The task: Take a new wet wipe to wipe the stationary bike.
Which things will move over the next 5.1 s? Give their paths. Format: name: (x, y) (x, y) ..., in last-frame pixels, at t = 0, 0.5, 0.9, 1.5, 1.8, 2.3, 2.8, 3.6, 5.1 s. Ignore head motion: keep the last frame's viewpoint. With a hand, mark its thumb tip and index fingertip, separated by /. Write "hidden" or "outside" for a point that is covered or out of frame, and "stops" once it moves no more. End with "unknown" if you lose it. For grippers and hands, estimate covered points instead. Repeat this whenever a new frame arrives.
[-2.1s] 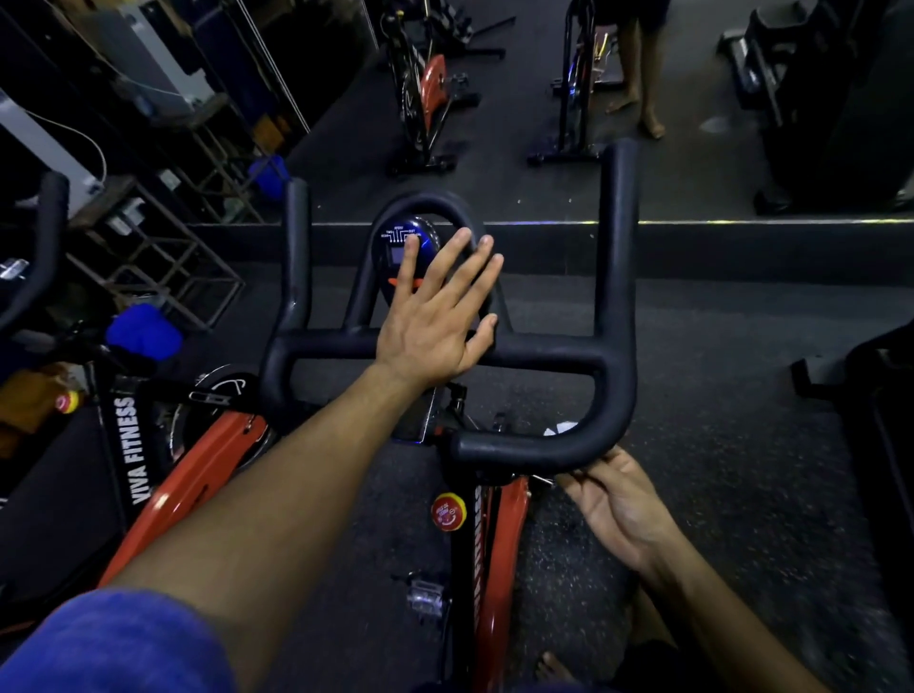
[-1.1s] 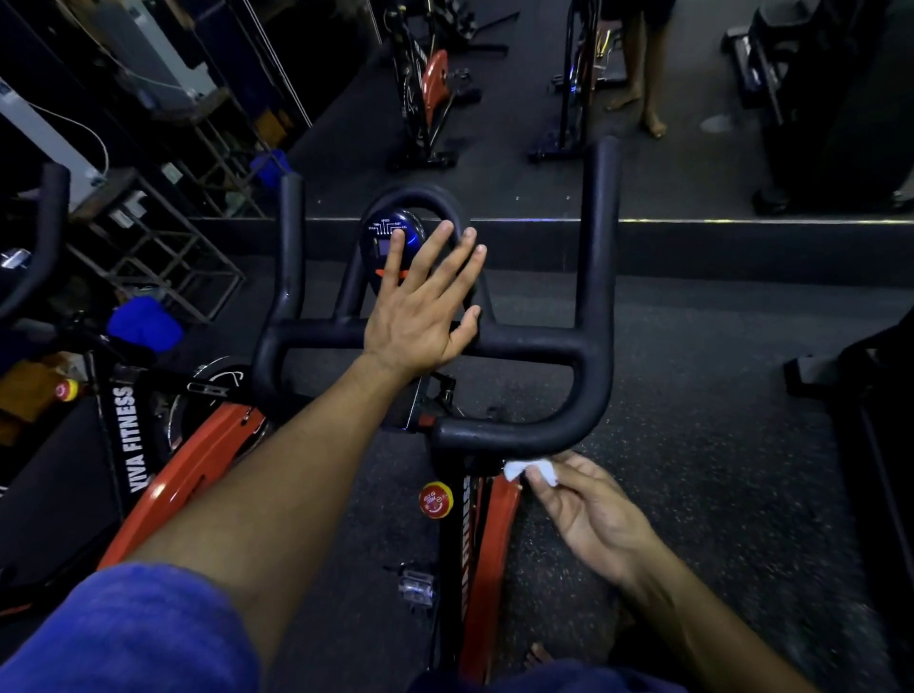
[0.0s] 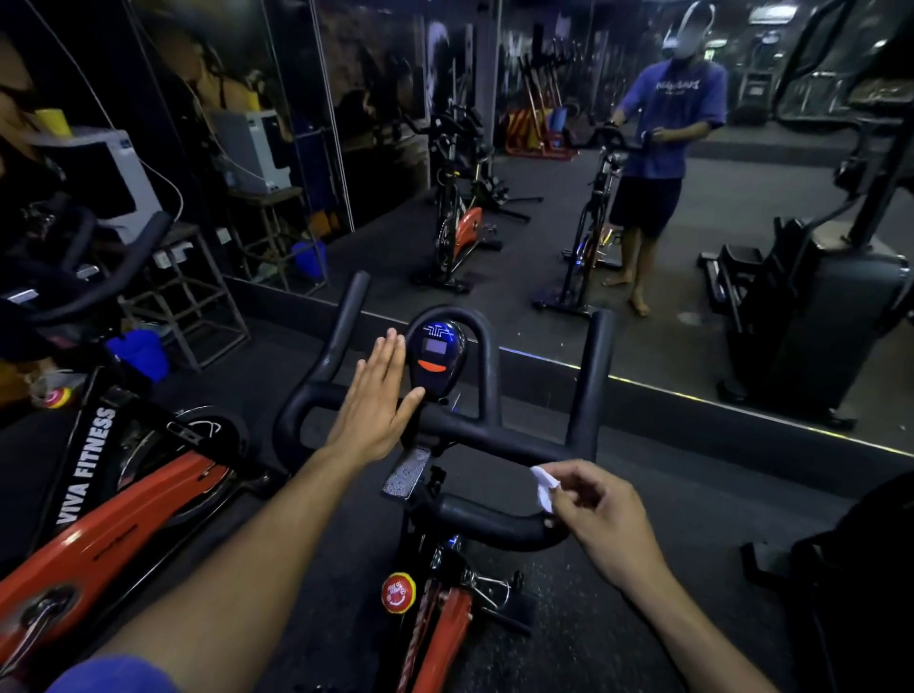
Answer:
small white wet wipe: (544, 487) (510, 424) (473, 343) (454, 353) (435, 391) (437, 325) (409, 376) (415, 338) (430, 411)
left hand: (418, 387)/(399, 338) (419, 397)/(402, 347) (409, 412)/(382, 370) (405, 412)/(382, 369) (406, 412)/(382, 368) (405, 411)/(381, 367) (388, 405)/(370, 369) (385, 406)/(369, 368) (370, 407)/(360, 377)
right hand: (540, 486)/(532, 481) (511, 424)/(501, 419) (491, 347)/(473, 334) (469, 361)/(458, 352) (444, 397)/(436, 393) (449, 327)/(439, 322) (439, 382)/(421, 377) (427, 345)/(413, 342) (447, 413)/(430, 407)

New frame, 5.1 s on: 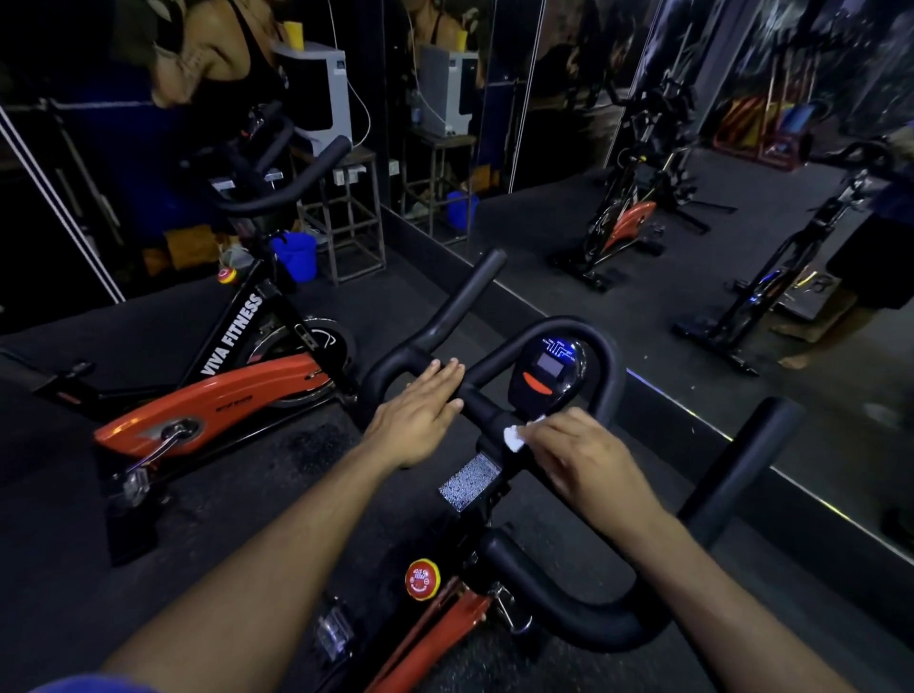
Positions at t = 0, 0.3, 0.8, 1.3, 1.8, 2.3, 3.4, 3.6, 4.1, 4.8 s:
small white wet wipe: (516, 436) (482, 455) (451, 489) (456, 463) (455, 456) hidden (430, 543) (434, 626) outside outside
left hand: (457, 399)/(458, 362) (454, 399)/(457, 363) (455, 396)/(458, 363) (453, 398)/(458, 364) (442, 398)/(458, 364) (442, 395)/(459, 362) (391, 472)/(398, 428) (341, 630)/(346, 581) outside outside
right hand: (533, 446)/(517, 433) (489, 465)/(480, 456) (456, 489)/(467, 503) (458, 469)/(465, 473) (464, 452)/(464, 447) (434, 500)/(435, 495) (447, 558)/(436, 556) (455, 624)/(446, 636) outside outside

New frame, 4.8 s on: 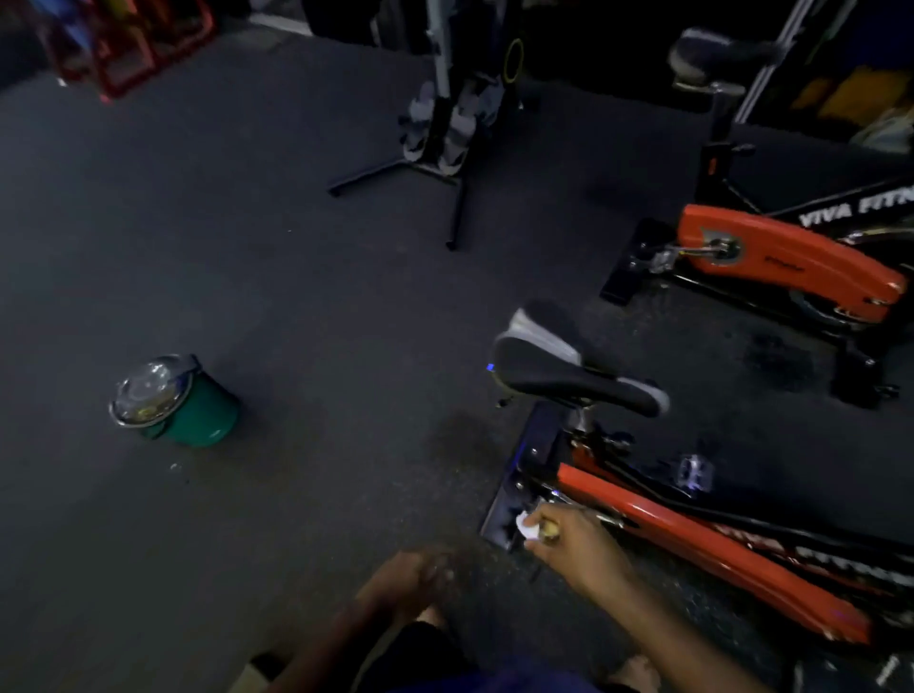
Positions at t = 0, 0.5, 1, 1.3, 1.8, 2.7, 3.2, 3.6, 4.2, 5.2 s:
small white wet wipe: (530, 526) (378, 440) (415, 321) (469, 255) (526, 141) (673, 52) (695, 26) (701, 29) (782, 42) (777, 38)
left hand: (447, 570)/(448, 554) (281, 502)/(281, 493) (336, 361)/(337, 370) (391, 249)/(394, 259) (463, 163)/(472, 162) (628, 45)/(645, 45) (686, 10)/(708, 13) (727, 30)/(749, 34) stops
right hand: (527, 546)/(523, 529) (382, 439)/(377, 440) (410, 319)/(408, 321) (476, 253)/(464, 247) (526, 139)/(524, 135) (666, 61)/(669, 47) (686, 33)/(696, 22) (692, 27)/(692, 30) (774, 45)/(781, 41) (751, 47)/(763, 45)

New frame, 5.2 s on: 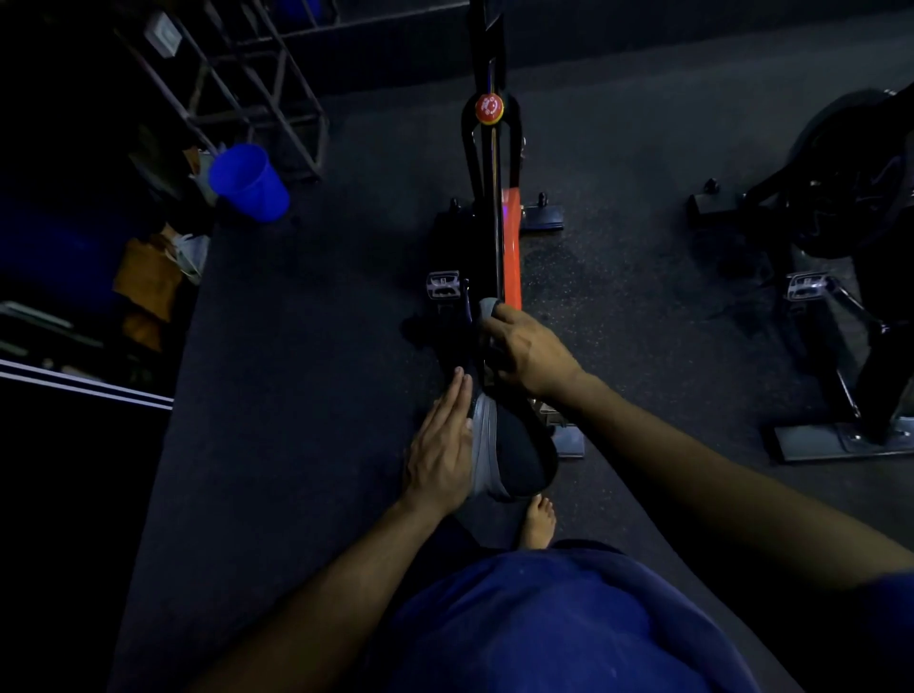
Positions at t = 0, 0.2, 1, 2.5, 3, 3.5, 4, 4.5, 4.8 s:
small white wet wipe: (495, 321) (494, 323) (511, 339) (556, 479) (479, 494) (481, 399) (479, 464) (466, 498) (424, 472)
left hand: (467, 416)/(459, 375) (466, 415)/(459, 375) (465, 417)/(462, 377) (466, 443)/(466, 388) (443, 459)/(466, 405) (429, 449)/(463, 405) (490, 373)/(533, 370) (492, 378)/(535, 392) (474, 373)/(528, 400)
right hand: (491, 361)/(491, 341) (490, 329)/(498, 323) (511, 340)/(509, 335) (551, 484)/(553, 491) (478, 494)/(480, 495) (480, 409)/(486, 412) (472, 472)/(473, 473) (451, 494)/(449, 495) (414, 468)/(417, 467)

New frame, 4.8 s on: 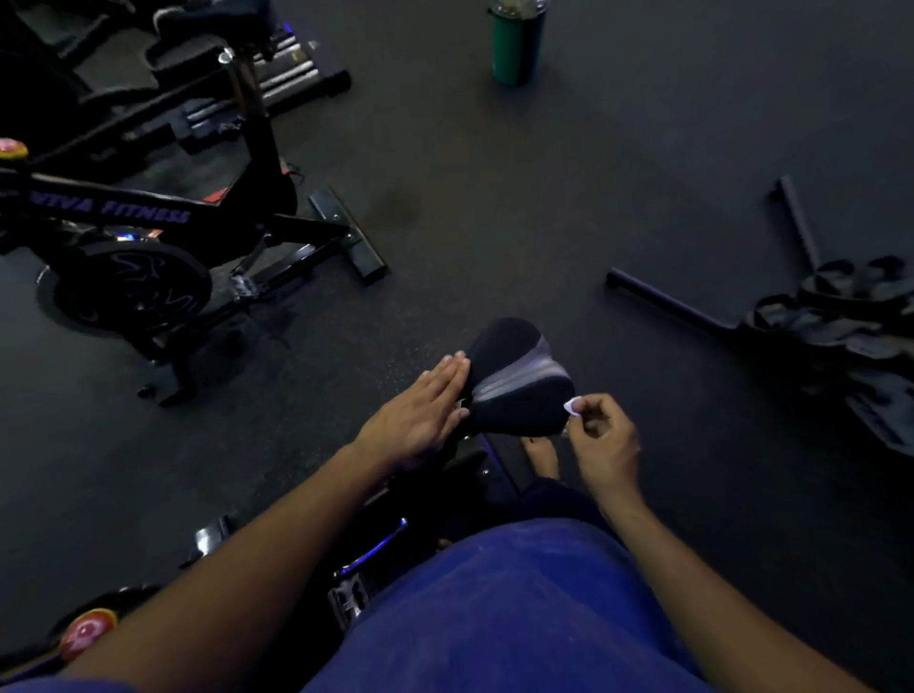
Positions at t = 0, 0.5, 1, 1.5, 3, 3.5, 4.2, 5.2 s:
small white wet wipe: (573, 407) (521, 440) (578, 392) (540, 376) (386, 455) (436, 438) (381, 520) outside
left hand: (466, 410)/(461, 360) (457, 407)/(464, 361) (450, 414)/(456, 367) (445, 420)/(451, 373) (503, 362)/(524, 330) (471, 371)/(488, 337) (294, 569)/(286, 536) outside
right hand: (575, 421)/(574, 414) (507, 448)/(509, 442) (587, 413)/(578, 402) (547, 392)/(547, 385) (394, 463)/(389, 458) (431, 452)/(432, 447) (372, 508)/(384, 509) (130, 683)/outside

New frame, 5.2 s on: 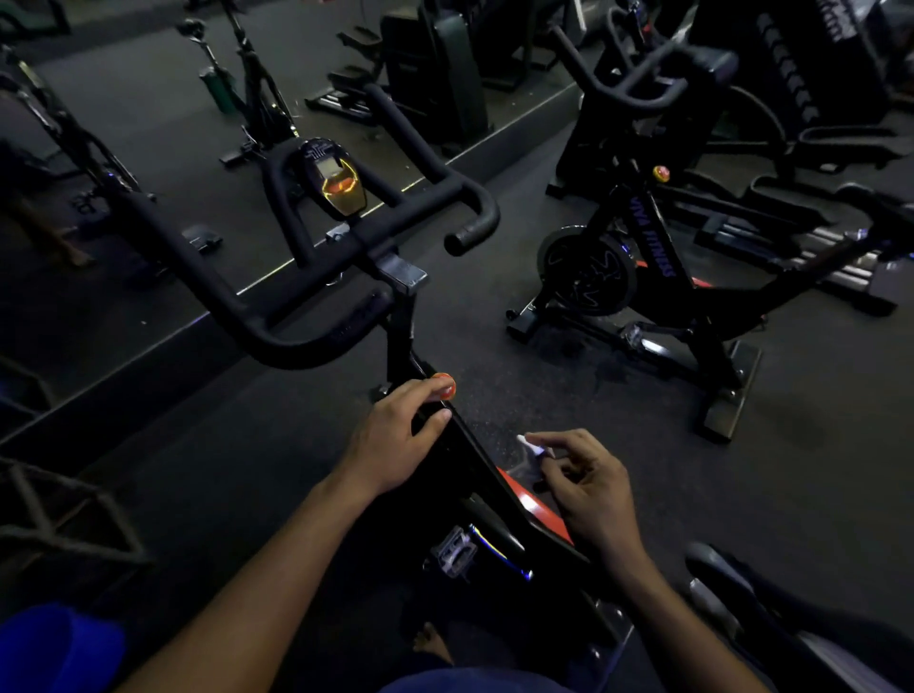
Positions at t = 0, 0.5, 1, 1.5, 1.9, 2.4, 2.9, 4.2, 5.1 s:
small white wet wipe: (533, 451) (485, 314) (430, 190) (382, 208) (394, 198) (410, 185) hidden (454, 168) (471, 186)
left hand: (445, 410)/(451, 383) (388, 270)/(395, 238) (370, 225)/(358, 183) (368, 225)/(357, 177) stops
right hand: (538, 455)/(524, 441) (495, 312)/(482, 297) (432, 195)/(425, 188) (388, 202)/(390, 207) (382, 203)/(386, 208) (412, 186)/(412, 188) (415, 194)/(416, 201) (456, 176)/(445, 167) (472, 195)/(471, 192)

